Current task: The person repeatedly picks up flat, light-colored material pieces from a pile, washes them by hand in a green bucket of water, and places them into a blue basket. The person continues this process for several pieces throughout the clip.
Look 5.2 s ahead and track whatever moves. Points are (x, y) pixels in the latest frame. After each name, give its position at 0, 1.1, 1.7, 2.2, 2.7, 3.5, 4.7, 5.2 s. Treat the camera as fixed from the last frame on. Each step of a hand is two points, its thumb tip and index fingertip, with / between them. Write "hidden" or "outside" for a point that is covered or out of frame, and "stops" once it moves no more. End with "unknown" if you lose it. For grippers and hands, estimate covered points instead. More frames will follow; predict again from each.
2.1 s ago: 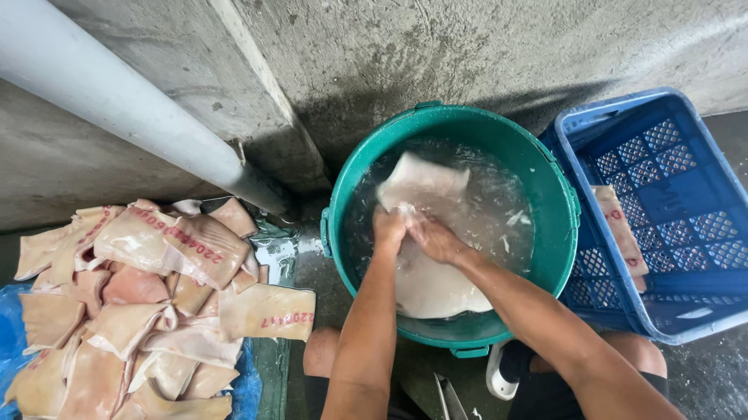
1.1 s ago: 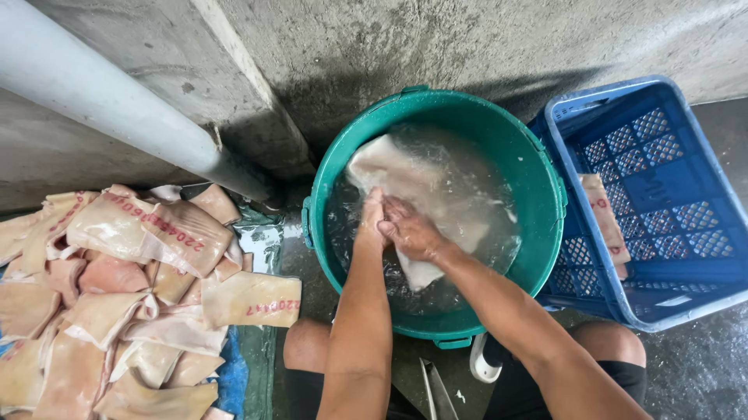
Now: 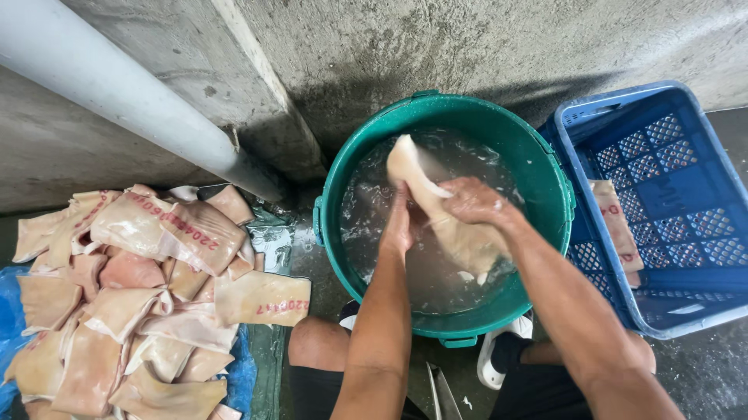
pale cream pork skin piece: (450, 219) (309, 184) (346, 209) (342, 201) (352, 208) (346, 198) stops
yellowish-tan pork skin piece: hidden hidden hidden hidden hidden (518, 228) (453, 204) (438, 204)
left hand: (398, 181)/(424, 181) (267, 166)/(281, 164) (326, 233)/(320, 243) (343, 219)/(327, 186) (349, 212)/(331, 185) (458, 232)/(428, 189) (401, 220)/(396, 216) (391, 217)/(395, 214)
right hand: (439, 202)/(438, 181) (409, 152)/(383, 128) (394, 177)/(398, 161) (350, 200)/(335, 173) (434, 252)/(440, 237) (516, 211)/(502, 205) (409, 214)/(402, 197) (422, 213)/(424, 205)

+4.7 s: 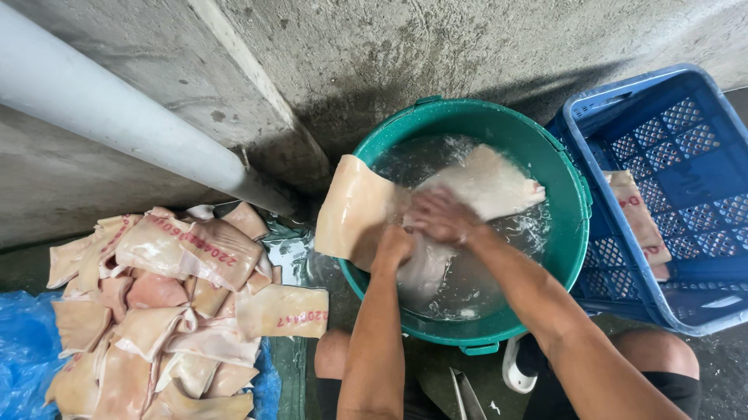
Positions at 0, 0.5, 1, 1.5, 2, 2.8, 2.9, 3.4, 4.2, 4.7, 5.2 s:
yellowish-tan pork skin piece: (462, 210) (447, 210) (422, 243) (433, 214) (429, 203) (428, 207) (423, 207) (430, 213) (445, 230) (449, 223) (431, 208)
left hand: (409, 228)/(404, 224) (400, 226)/(404, 223) (391, 203)/(401, 215) (391, 202)/(403, 206) (400, 198)/(418, 197) (410, 203)/(420, 208) (407, 205)/(419, 206) (418, 204)/(424, 204) (412, 201)/(427, 204) (437, 227)/(435, 227) (401, 202)/(397, 192)
right hand: (417, 222)/(410, 205) (431, 220)/(432, 211) (412, 223)/(408, 203) (414, 226)/(406, 203) (426, 223)/(420, 213) (416, 221)/(426, 193) (417, 236)/(413, 217) (432, 221)/(439, 210) (430, 194)/(428, 180) (470, 167)/(470, 169) (461, 219)/(460, 198)

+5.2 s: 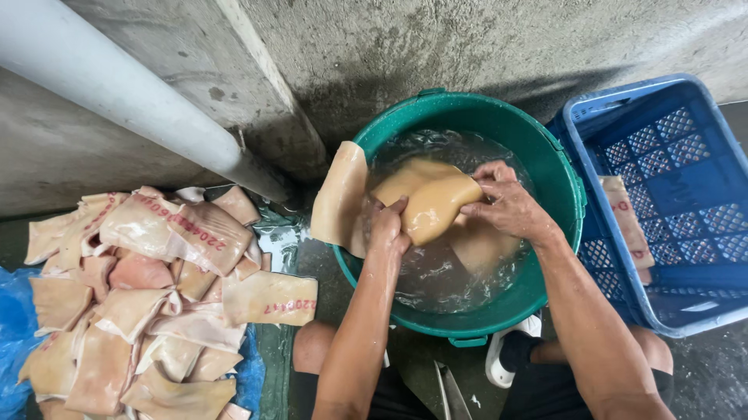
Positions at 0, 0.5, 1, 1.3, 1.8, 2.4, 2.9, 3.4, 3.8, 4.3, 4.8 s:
pale cream pork skin piece: (344, 198) (344, 198) (347, 203) (357, 217) (390, 176) (468, 224) (416, 210) (424, 208) (473, 208) (489, 212) (522, 205)
yellowish-tan pork skin piece: (435, 203) (452, 198) (457, 210) (445, 228) (467, 229) (404, 180) (391, 189) (379, 198) (459, 182) (475, 186) (503, 173)
left hand: (405, 196)/(401, 186) (459, 258)/(428, 208) (447, 238)/(445, 229) (449, 246)/(447, 235) (453, 244)/(448, 228) (405, 203)/(410, 196) (384, 198)/(413, 194) (418, 221)/(411, 203) (449, 222)/(430, 187) (451, 219)/(439, 189) (469, 217)/(456, 179)
right hand: (465, 215)/(465, 194) (470, 160)/(461, 160) (355, 184)/(374, 141) (367, 212)/(374, 199) (412, 106)/(411, 98) (471, 129)/(469, 125) (445, 131)/(444, 143) (461, 154)/(459, 161) (481, 226)/(482, 187) (492, 225)/(499, 200) (523, 222)/(531, 192)

